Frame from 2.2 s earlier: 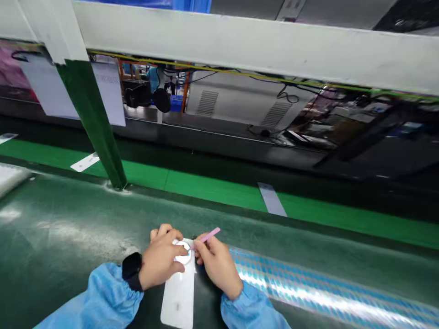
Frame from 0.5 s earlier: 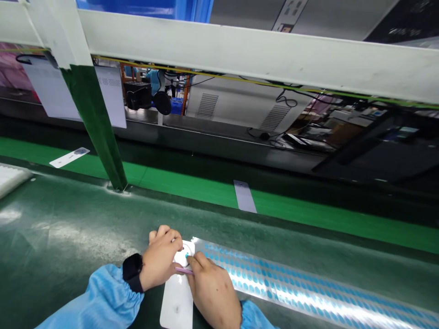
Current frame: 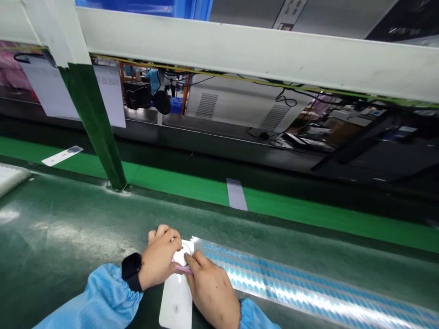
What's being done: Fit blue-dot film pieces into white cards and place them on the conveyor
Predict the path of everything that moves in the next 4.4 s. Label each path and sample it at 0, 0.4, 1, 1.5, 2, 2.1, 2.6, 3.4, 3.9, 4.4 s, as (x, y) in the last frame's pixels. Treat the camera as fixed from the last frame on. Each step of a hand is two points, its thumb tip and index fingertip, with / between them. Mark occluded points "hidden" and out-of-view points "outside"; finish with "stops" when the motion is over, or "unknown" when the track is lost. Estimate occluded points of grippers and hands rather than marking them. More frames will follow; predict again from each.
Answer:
pink tweezers: (183, 269) (187, 269) (187, 265) (193, 227) (203, 185) (204, 179) (212, 190) (221, 248) (219, 237) (220, 237)
white card with round ring: (177, 288) (177, 289) (176, 290) (182, 282) (163, 174) stops
white card with round ring: (237, 194) (237, 194) (237, 194) (237, 194) (207, 187) (204, 187) (192, 205) (209, 304) (193, 285) (188, 291)
left hand: (188, 274)/(178, 256) (188, 268)/(179, 255) (187, 271)/(180, 252) (173, 247)/(176, 223) (163, 220)/(162, 209) (164, 222)/(164, 211) (168, 217)/(162, 211) (182, 249)/(187, 233) (178, 255)/(184, 243) (179, 255)/(185, 245)
right hand: (190, 267)/(182, 259) (190, 266)/(183, 261) (192, 268)/(186, 265) (190, 238)/(186, 226) unknown

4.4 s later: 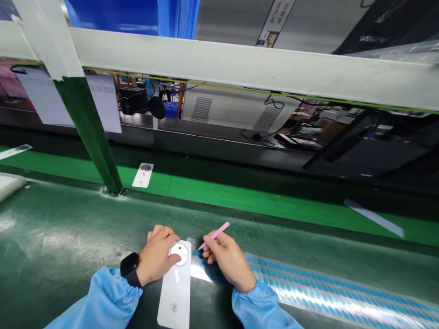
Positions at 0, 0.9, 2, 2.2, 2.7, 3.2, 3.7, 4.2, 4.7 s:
pink tweezers: (214, 236) (201, 236) (202, 235) (202, 235) (202, 236) (202, 236) (202, 239) (207, 245) (186, 270)
blue-dot film piece: (198, 253) (184, 255) stops
left hand: (175, 256)/(181, 246) (175, 257)/(183, 247) (176, 257)/(181, 247) (176, 257)/(182, 247) (176, 257)/(182, 247) (175, 257)/(182, 247) (176, 258)/(182, 246) (180, 269)/(184, 264) (181, 269)/(179, 260)
right hand: (200, 235)/(202, 244) (188, 236)/(191, 244) (189, 237)/(191, 245) (189, 236)/(192, 244) (189, 237)/(191, 245) (189, 237)/(191, 246) (189, 240)/(190, 248) (195, 246)/(194, 252) (191, 268)/(181, 262)

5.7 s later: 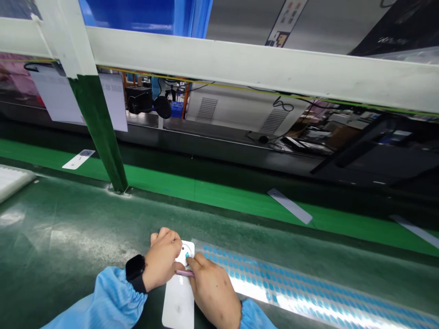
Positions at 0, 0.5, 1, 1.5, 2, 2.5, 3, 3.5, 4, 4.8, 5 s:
pink tweezers: (185, 273) (184, 269) (188, 272) (186, 268) (185, 265) (189, 238) (230, 174) (235, 176) (223, 229) (215, 252) (214, 252)
white card with round ring: (179, 288) (178, 288) (179, 289) (179, 290) (177, 290) (186, 279) (164, 180) stops
white card with round ring: (289, 206) (289, 206) (289, 206) (289, 206) (289, 206) (289, 206) (250, 181) (236, 172) (168, 304) (192, 287) (189, 287)
left hand: (182, 264)/(175, 260) (181, 262)/(175, 260) (181, 262)/(175, 260) (182, 260)/(176, 260) (184, 264)/(177, 260) (173, 253)/(178, 238) (166, 224)/(164, 213) (168, 222)/(164, 216) (175, 233)/(174, 223) (177, 271)/(185, 253) (176, 272)/(185, 252)
right hand: (191, 268)/(184, 264) (190, 268)/(182, 261) (188, 268)/(184, 262) (190, 266)/(184, 265) (192, 269)/(186, 264) (186, 257)/(186, 237) (224, 178)/(226, 175) (241, 180)/(235, 179) (208, 232)/(206, 238) (203, 254)/(207, 257) (202, 253)/(206, 255)

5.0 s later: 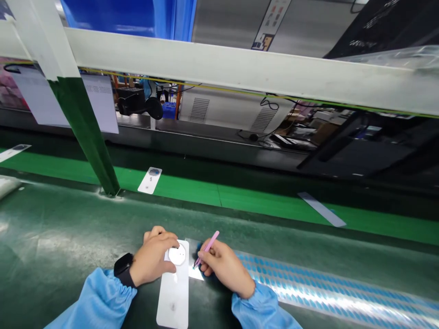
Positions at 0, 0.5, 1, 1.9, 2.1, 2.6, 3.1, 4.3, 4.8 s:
pink tweezers: (206, 249) (207, 244) (196, 232) (196, 231) (196, 231) (196, 231) (197, 231) (198, 237) (212, 244)
blue-dot film piece: hidden (192, 266) (182, 255) (182, 255) (182, 255) (182, 255) (182, 255) (183, 254) hidden
left hand: (171, 272)/(179, 252) (174, 272)/(181, 251) (174, 272)/(181, 248) (174, 270)/(182, 246) (174, 270)/(182, 246) (174, 271)/(181, 246) (174, 272)/(182, 246) (174, 270)/(181, 263) (175, 269)/(182, 263)
right hand: (194, 251)/(200, 254) (195, 242)/(201, 250) (185, 235)/(188, 240) (183, 233)/(187, 239) (183, 234)/(188, 240) (184, 233)/(188, 239) (185, 234)/(188, 239) (187, 241)/(188, 247) (200, 244)/(197, 251)

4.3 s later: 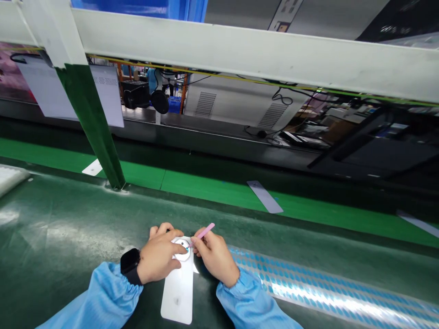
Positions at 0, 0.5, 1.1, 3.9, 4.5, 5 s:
pink tweezers: (203, 233) (218, 241) (183, 265) (199, 171) (229, 206) (221, 235)
white card with round ring: (178, 281) (179, 281) (177, 282) (167, 171) stops
white card with round ring: hidden (19, 239) (19, 239) outside outside (111, 275)
left hand: (178, 264)/(186, 258) (179, 264)/(187, 258) (181, 262)/(180, 250) (48, 237)/(42, 230) (25, 234)/(29, 223) (108, 231)/(106, 212)
right hand: (192, 237)/(193, 242) (206, 240)/(203, 247) (191, 264)/(183, 256) (190, 177)/(190, 176) (214, 209)/(213, 209) (211, 235)/(210, 243)

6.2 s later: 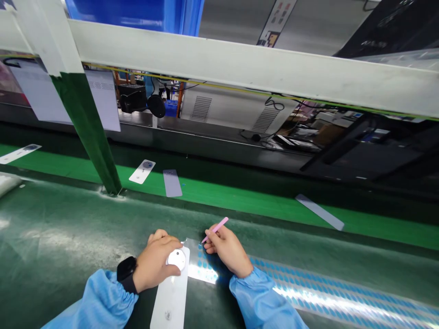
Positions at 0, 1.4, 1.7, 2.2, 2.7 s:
pink tweezers: (215, 230) (202, 239) stops
blue-dot film piece: (200, 247) (182, 259) stops
left hand: (176, 274)/(183, 251) (180, 285)/(179, 254) stops
right hand: (202, 227)/(207, 234) (187, 239)/(190, 247) stops

